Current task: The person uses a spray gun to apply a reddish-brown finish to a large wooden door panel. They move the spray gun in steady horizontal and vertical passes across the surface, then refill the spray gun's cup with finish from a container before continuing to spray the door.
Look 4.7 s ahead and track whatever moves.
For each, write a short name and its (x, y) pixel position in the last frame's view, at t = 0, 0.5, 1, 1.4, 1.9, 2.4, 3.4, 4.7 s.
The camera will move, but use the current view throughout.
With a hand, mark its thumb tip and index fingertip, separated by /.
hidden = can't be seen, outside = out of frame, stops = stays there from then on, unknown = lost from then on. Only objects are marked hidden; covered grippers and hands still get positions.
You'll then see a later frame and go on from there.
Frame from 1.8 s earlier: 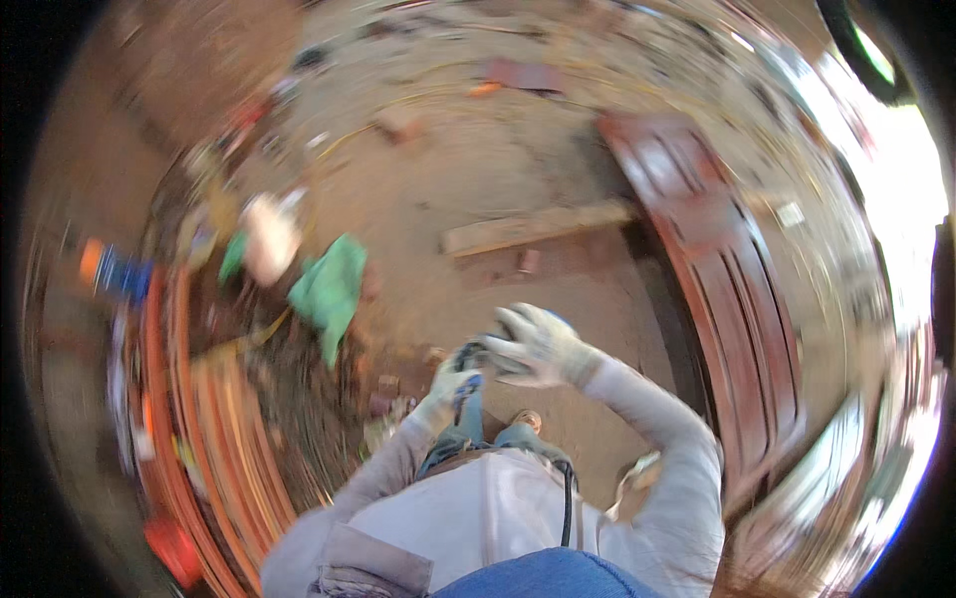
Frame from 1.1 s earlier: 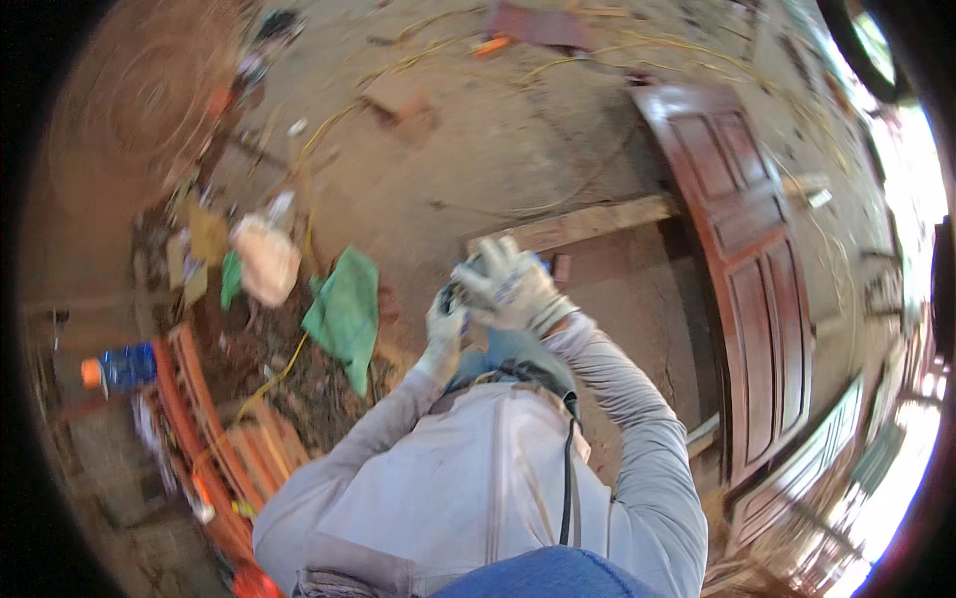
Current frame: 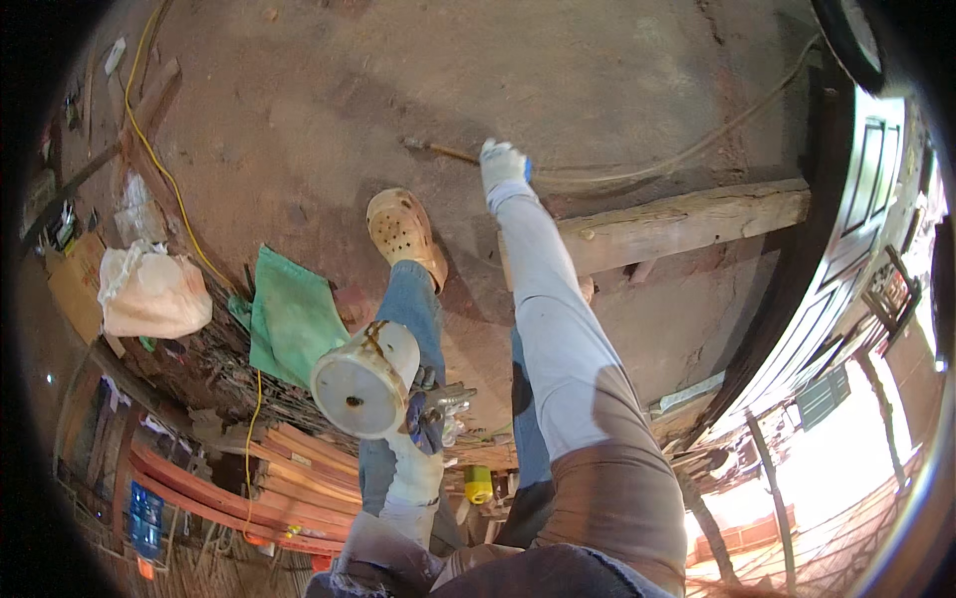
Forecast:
spray gun with white cup: (385, 386) (327, 376) (350, 346) (378, 354) hidden hidden hidden hidden
translucent beige air hose: (597, 179) (802, 162) (605, 151) (579, 98) hidden hidden hidden hidden
left hand: (407, 408)/(415, 383) (343, 420)/(345, 376) (390, 357)/(384, 334) (412, 379)/(406, 356) (109, 440)/(54, 328) unknown
right hand: (489, 162)/(491, 153) (621, 158)/(611, 137) (519, 153)/(521, 127) (474, 96)/(473, 89) unknown

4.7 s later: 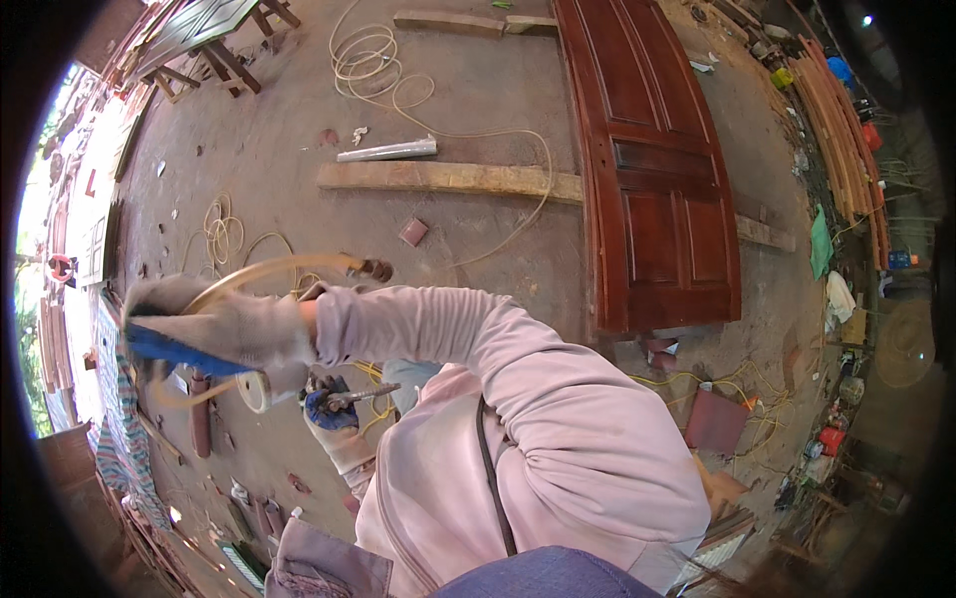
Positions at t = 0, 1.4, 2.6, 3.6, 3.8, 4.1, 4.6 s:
spray gun with white cup: (296, 392) (288, 151) (190, 167) (180, 192) (199, 145) (197, 160) (178, 204)
translucent beige air hose: (254, 272) (386, 214) (258, 249) (301, 179) (294, 170) (296, 172) (272, 179)
left hand: (321, 393)/(317, 386) (286, 174)/(289, 171) (221, 203)/(215, 181) (210, 256)/(209, 227) (223, 224)/(224, 189) (223, 234)/(223, 201) (195, 262)/(194, 234)
right hand: (144, 326)/(135, 337) (325, 198)/(334, 200) (305, 215)/(311, 181) (288, 282)/(286, 244) (286, 253)/(291, 208) (298, 265)/(300, 227) (265, 290)/(259, 255)

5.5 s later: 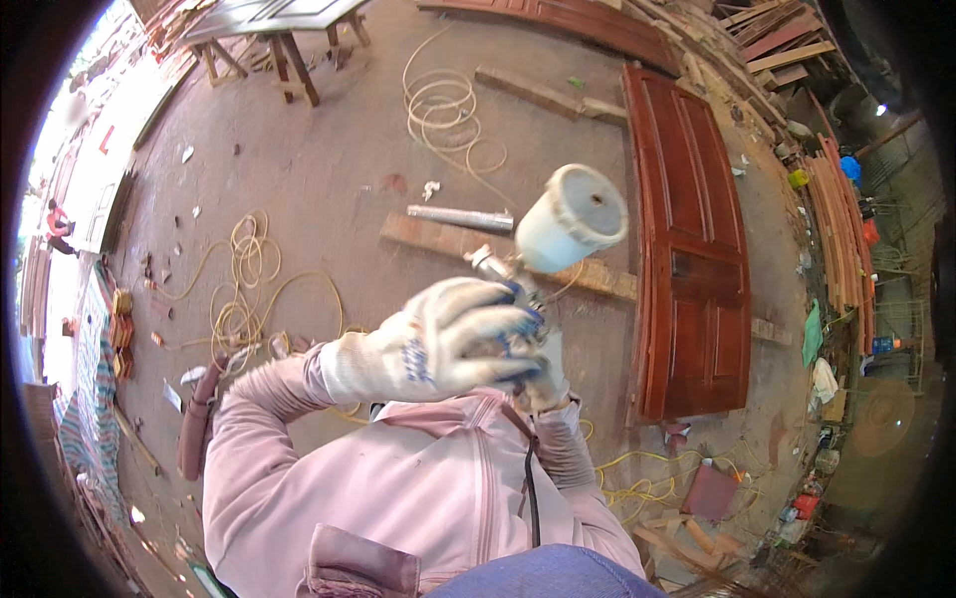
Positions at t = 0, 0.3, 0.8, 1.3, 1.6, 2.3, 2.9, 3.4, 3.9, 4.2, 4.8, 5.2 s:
spray gun with white cup: (538, 251) (550, 253) (677, 242) (772, 318) (771, 309) (778, 252) (784, 324) (748, 467) (731, 519) (748, 513) (742, 465) (734, 449)
translucent beige air hose: (568, 284) (409, 287) (480, 351) (581, 206) (711, 286) (720, 225) (721, 276) (691, 309) (712, 364) (707, 403) (673, 472) (653, 488)
left hand: (488, 372)/(528, 355) (453, 382)/(452, 342) (481, 328)/(477, 324) (539, 189)/(544, 185) (702, 305)/(700, 293) (725, 242)/(725, 254) (720, 298)/(720, 307) (681, 430)/(680, 438) (691, 476)/(689, 481) (708, 501)/(701, 503) (705, 498)/(703, 499) (697, 496)/(694, 494)
right hand: (500, 328)/(503, 293) (496, 308)/(513, 275) (625, 278)/(647, 247) (741, 318)/(761, 314) (744, 303)/(759, 302) (746, 238)/(762, 248) (759, 296)/(765, 313) (731, 437)/(735, 449) (718, 489)/(719, 501) (731, 501)/(737, 508) (726, 477)/(732, 470) (722, 466)/(726, 456)

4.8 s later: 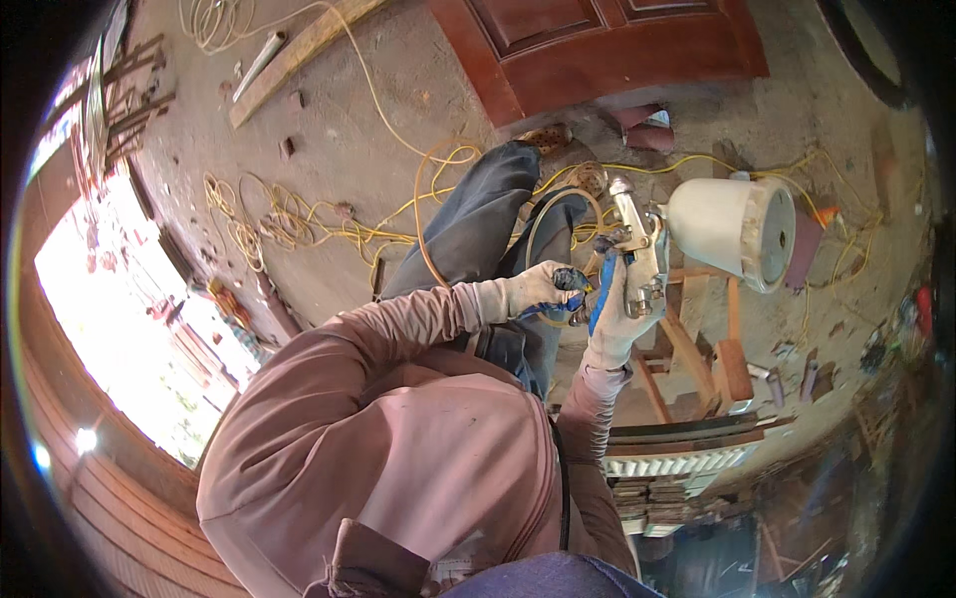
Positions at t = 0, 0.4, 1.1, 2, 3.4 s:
spray gun with white cup: (680, 235) (631, 185) (588, 149) (592, 160) (571, 116)
translucent beige air hose: (426, 254) (451, 270) (445, 267) (446, 259) (444, 256)
left hand: (579, 300)/(587, 297) (589, 285)/(594, 276) (512, 268)/(505, 265) (523, 259)/(518, 258) (521, 257)/(514, 260)
right hand: (606, 264)/(642, 245) (586, 233)/(603, 205) (566, 191)/(575, 167) (572, 198)/(583, 175) (554, 152)/(563, 128)

